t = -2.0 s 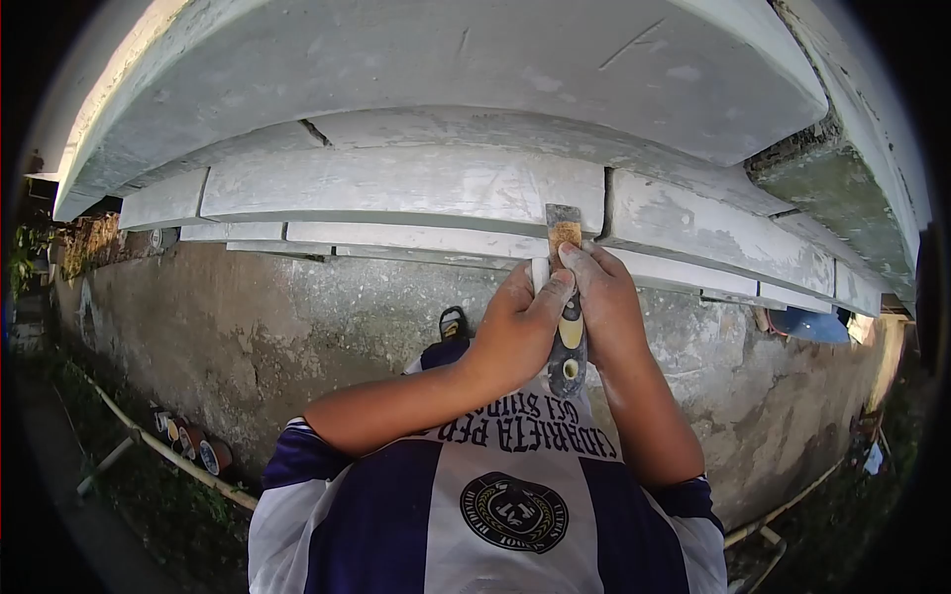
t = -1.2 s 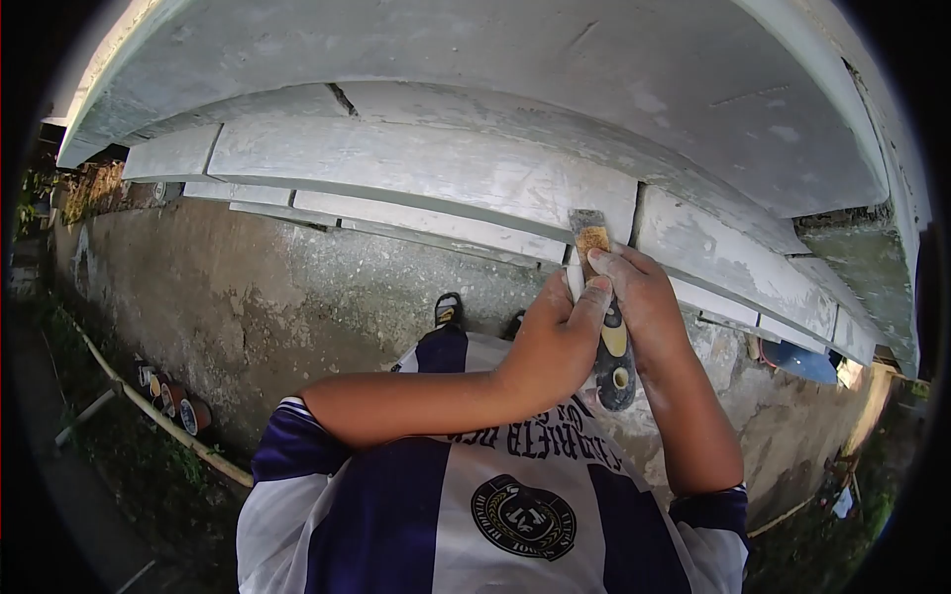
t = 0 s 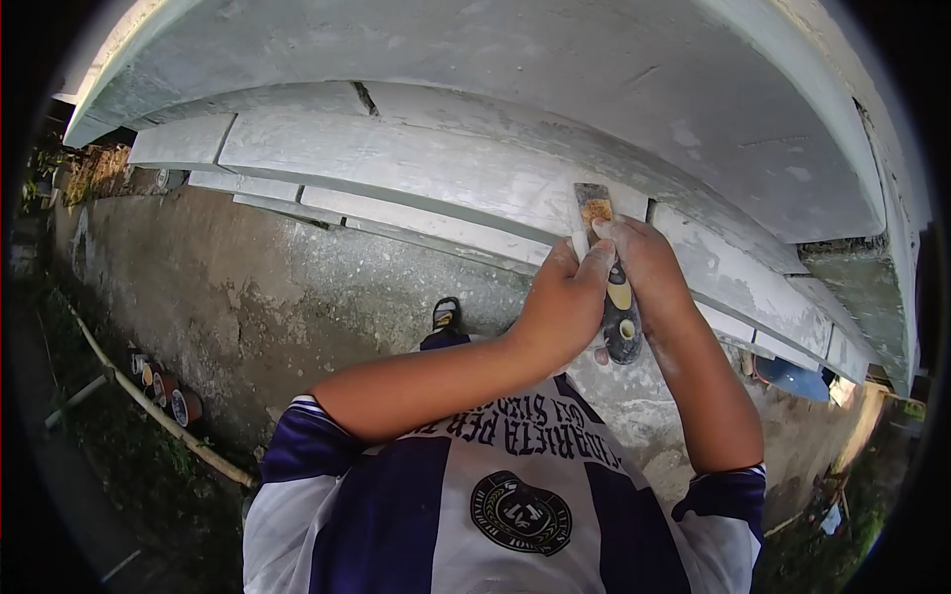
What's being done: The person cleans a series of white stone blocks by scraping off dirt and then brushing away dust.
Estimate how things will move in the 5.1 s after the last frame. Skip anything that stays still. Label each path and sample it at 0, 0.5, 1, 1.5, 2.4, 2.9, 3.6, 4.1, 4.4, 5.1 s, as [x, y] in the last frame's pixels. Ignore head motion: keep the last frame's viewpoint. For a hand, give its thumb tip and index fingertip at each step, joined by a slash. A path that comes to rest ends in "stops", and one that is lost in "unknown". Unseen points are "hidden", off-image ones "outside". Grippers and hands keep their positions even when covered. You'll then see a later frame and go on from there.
putty knife with black and yellow handle: [614, 273] [618, 275] [585, 305] [544, 319] [554, 302] [547, 325] [554, 294] [545, 308] [542, 310] [555, 320]
folded white sandpaper: [580, 248] [584, 249] [558, 281] [521, 306] [533, 268] [523, 297] [531, 261] [523, 280] [519, 286] [521, 356]
left hand: [602, 244]/[605, 260] [605, 249]/[610, 263] [583, 283]/[585, 279] [538, 313]/[543, 307] [549, 277]/[555, 271] [544, 295]/[553, 286] [546, 270]/[555, 271] [540, 284]/[542, 284] [534, 291]/[538, 294] [560, 304]/[548, 345]
right hand: [605, 225]/[587, 235] [610, 228]/[593, 237] [588, 249]/[569, 258] [555, 280]/[522, 273] [561, 255]/[536, 250] [558, 268]/[535, 262] [560, 250]/[535, 245] [551, 257]/[528, 256] [561, 262]/[535, 270] [566, 273]/[547, 284]

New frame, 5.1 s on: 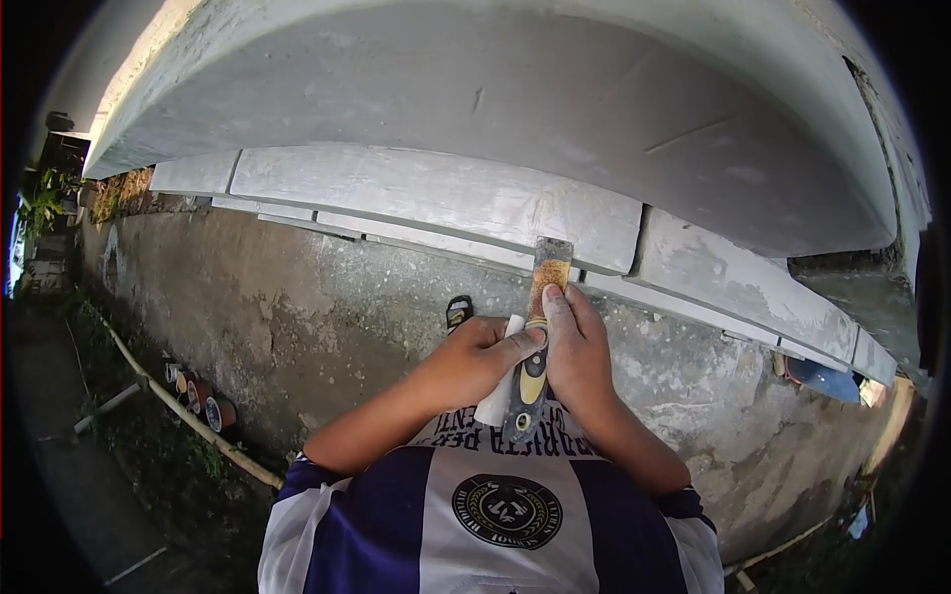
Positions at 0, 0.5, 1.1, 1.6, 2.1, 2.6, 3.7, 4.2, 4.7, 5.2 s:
putty knife with black and yellow handle: [538, 339] [531, 312] [531, 333] [539, 296] [533, 304] [522, 337] [516, 296] [513, 312] [517, 306] [511, 287]
folded white sandpaper: [501, 376] [486, 361] [486, 378] [499, 348] [494, 359] [484, 386] [478, 354] [469, 369] [478, 359] [475, 344]
left hand: [538, 323]/[532, 363] [524, 290]/[518, 328] [525, 303]/[523, 343] [529, 273]/[534, 309] [521, 277]/[531, 312] [518, 310]/[527, 340] [505, 265]/[515, 312] [502, 276]/[512, 321] [505, 267]/[516, 315] [498, 254]/[511, 299]
right hand: [548, 291]/[532, 301] [544, 261]/[522, 272] [540, 272]/[521, 280] [545, 245]/[527, 254] [538, 249]/[520, 254] [531, 277]/[514, 284] [520, 241]/[503, 248] [523, 254]/[507, 260] [522, 246]/[505, 254] [517, 229]/[497, 239]

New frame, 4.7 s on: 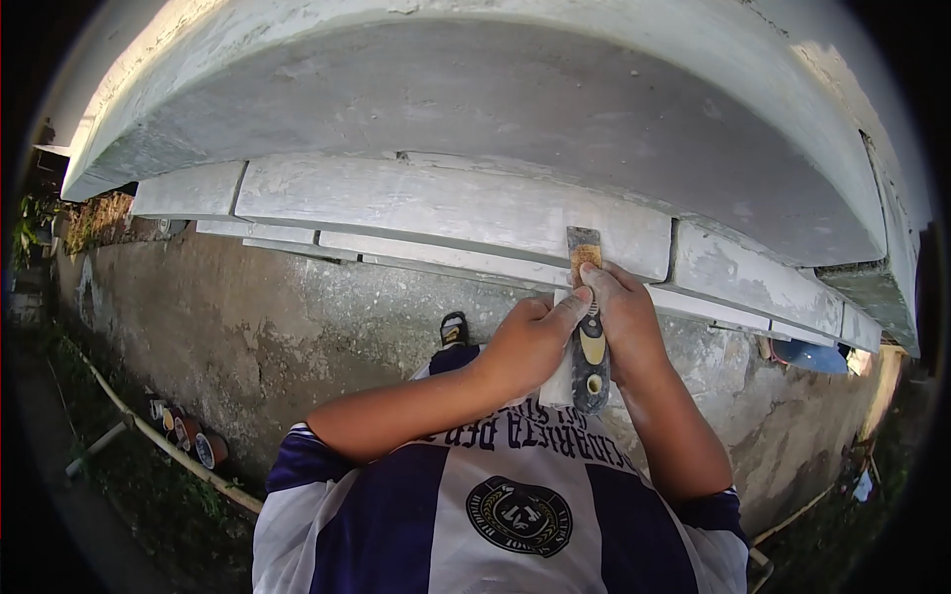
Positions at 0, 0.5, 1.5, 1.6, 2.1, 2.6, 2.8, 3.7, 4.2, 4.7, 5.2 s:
putty knife with black and yellow handle: [590, 318] [580, 301] [569, 313] [571, 330] [569, 317] [572, 288] [572, 328] [582, 354] [586, 354] [573, 346] [571, 317]
folded white sandpaper: [559, 371] [551, 358] [536, 364] [539, 380] [537, 369] [537, 344] [540, 380] [545, 402] [551, 406] [541, 392] [538, 371]
left hand: [581, 283]/[587, 326] [569, 271]/[578, 311] [563, 281]/[564, 327] [563, 303]/[559, 343] [558, 286]/[559, 332] [566, 257]/[575, 303] [568, 294]/[572, 328] [579, 333]/[574, 361] [587, 347]/[570, 384] [573, 322]/[571, 356] [568, 289]/[567, 332]
right hand: [590, 262]/[571, 271] [582, 247]/[560, 257] [568, 261]/[550, 268] [571, 271]/[551, 275] [569, 265]/[552, 276] [576, 236]/[555, 242] [578, 268]/[559, 275] [586, 299]/[568, 306] [588, 306]/[570, 313] [575, 286]/[557, 297] [576, 261]/[556, 270]

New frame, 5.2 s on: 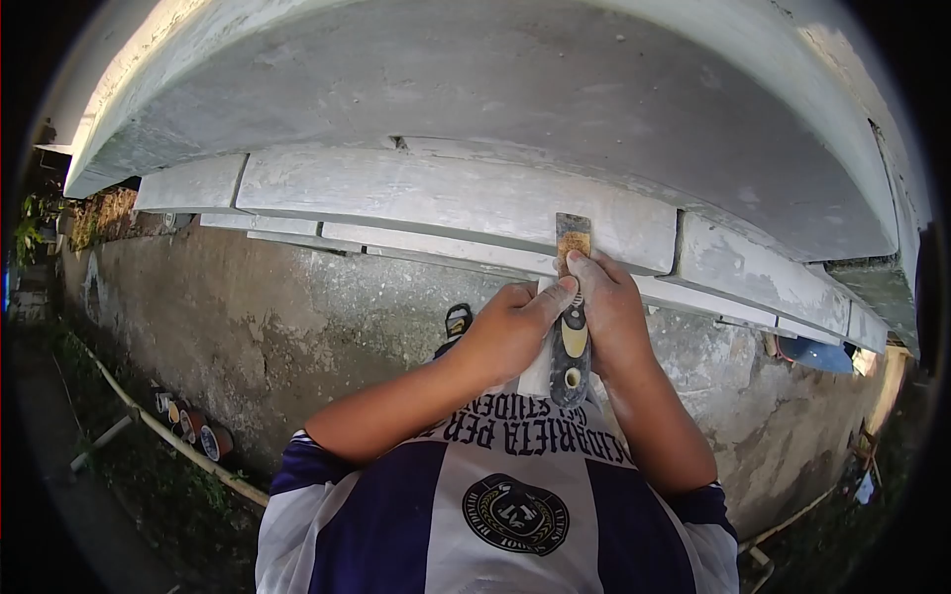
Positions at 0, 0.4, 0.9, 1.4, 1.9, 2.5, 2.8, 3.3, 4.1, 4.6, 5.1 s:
putty knife with black and yellow handle: [572, 309] [604, 341] [611, 326] [612, 333] [609, 315] [611, 286] [619, 317] [619, 312] [606, 368] [605, 353] [610, 352]
folded white sandpaper: [538, 364] [566, 397] [572, 377] [575, 386] [572, 369] [574, 340] [578, 371] [583, 366] [569, 408] [584, 341] [590, 330]
left hand: [569, 280]/[568, 325] [603, 322]/[585, 365] [608, 297]/[607, 336] [611, 297]/[607, 339] [603, 291]/[594, 328] [608, 256]/[604, 299] [610, 286]/[603, 330] [615, 286]/[611, 330] [608, 352]/[602, 375] [606, 342]/[597, 362] [610, 319]/[608, 351]
right hand: [578, 252]/[558, 260] [611, 286]/[593, 290] [618, 272]/[599, 275] [615, 270]/[598, 274] [612, 257]/[594, 258] [616, 231]/[597, 237] [622, 262]/[608, 267] [625, 264]/[609, 265] [617, 316]/[603, 316] [619, 298]/[603, 301] [621, 289]/[606, 297]

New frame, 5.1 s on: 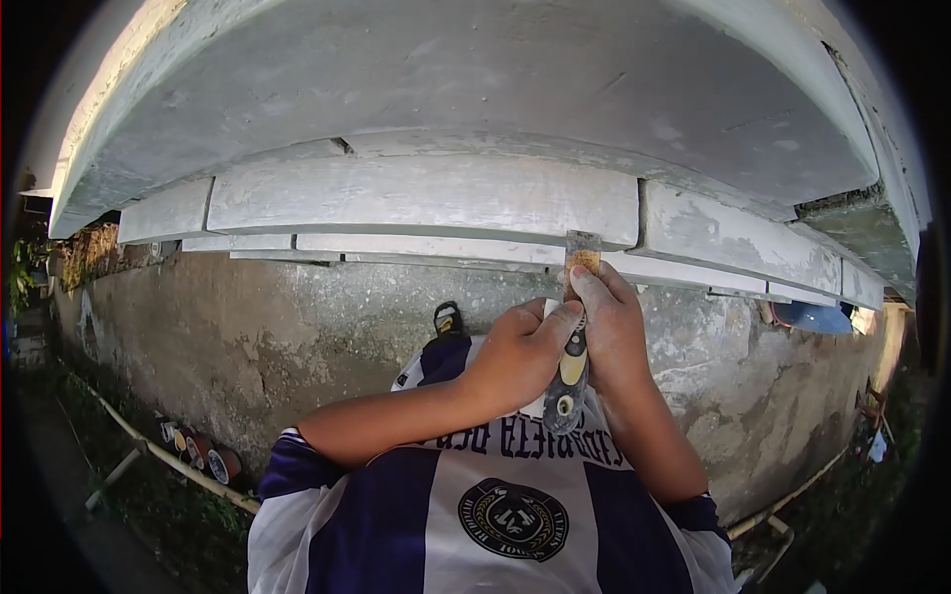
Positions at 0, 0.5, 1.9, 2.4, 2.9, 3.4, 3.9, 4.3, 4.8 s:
putty knife with black and yellow handle: [575, 333] [579, 331] [577, 314] [573, 317] [577, 271] [566, 310] [558, 329] [551, 323] [561, 299]
folded white sandpaper: [551, 312] [542, 389] [551, 299] [539, 381] [543, 334] [530, 370] [522, 386] [514, 381] [476, 273]
left hand: [570, 298]/[574, 332] [572, 306]/[570, 339] [571, 292]/[571, 325] [567, 288]/[569, 322] [564, 239]/[574, 276] [562, 286]/[572, 312] [556, 312]/[559, 336] [549, 306]/[552, 336] [477, 292]/[490, 261]
right hand: [580, 266]/[565, 276] [583, 260]/[570, 266] [578, 252]/[562, 257] [573, 249]/[555, 267] [573, 211]/[554, 234] [566, 245]/[545, 266] [551, 264]/[537, 286] [550, 259]/[530, 285] [577, 245]/[550, 255]

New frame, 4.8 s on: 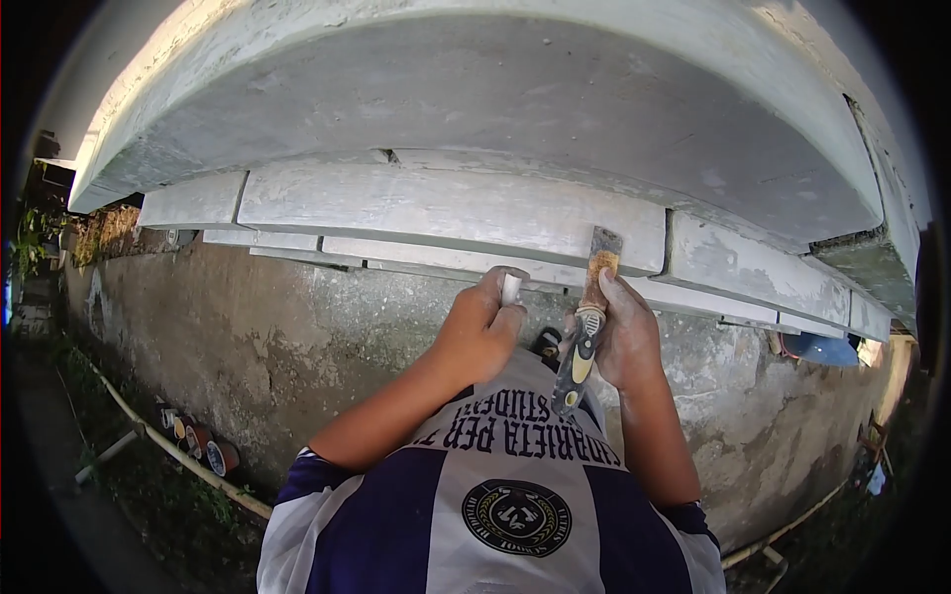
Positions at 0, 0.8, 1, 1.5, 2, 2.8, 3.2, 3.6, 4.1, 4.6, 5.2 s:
putty knife with black and yellow handle: [590, 319] [699, 278] [697, 273] [688, 263] [664, 257] [694, 269] [696, 270] [695, 270] [676, 258] [647, 247] [628, 251]
folded white sandpaper: [511, 290] [488, 212] [488, 210] [489, 208] [483, 218] [488, 207] stops
left hand: [512, 307]/[525, 279] [480, 220]/[505, 186] [480, 220]/[498, 188] [475, 222]/[482, 202] [480, 218]/[476, 212] [476, 221]/[480, 201] [478, 218]/[488, 191] [480, 211]/[494, 183] stops
right hand: [609, 269]/[582, 277] [665, 287]/[673, 280] [657, 280]/[651, 260] [647, 273]/[635, 248] [620, 272]/[604, 245] [654, 274]/[638, 243] [652, 277]/[635, 245] [653, 277]/[639, 248] [635, 270]/[620, 244] [601, 264]/[581, 237] [586, 271]/[565, 245]

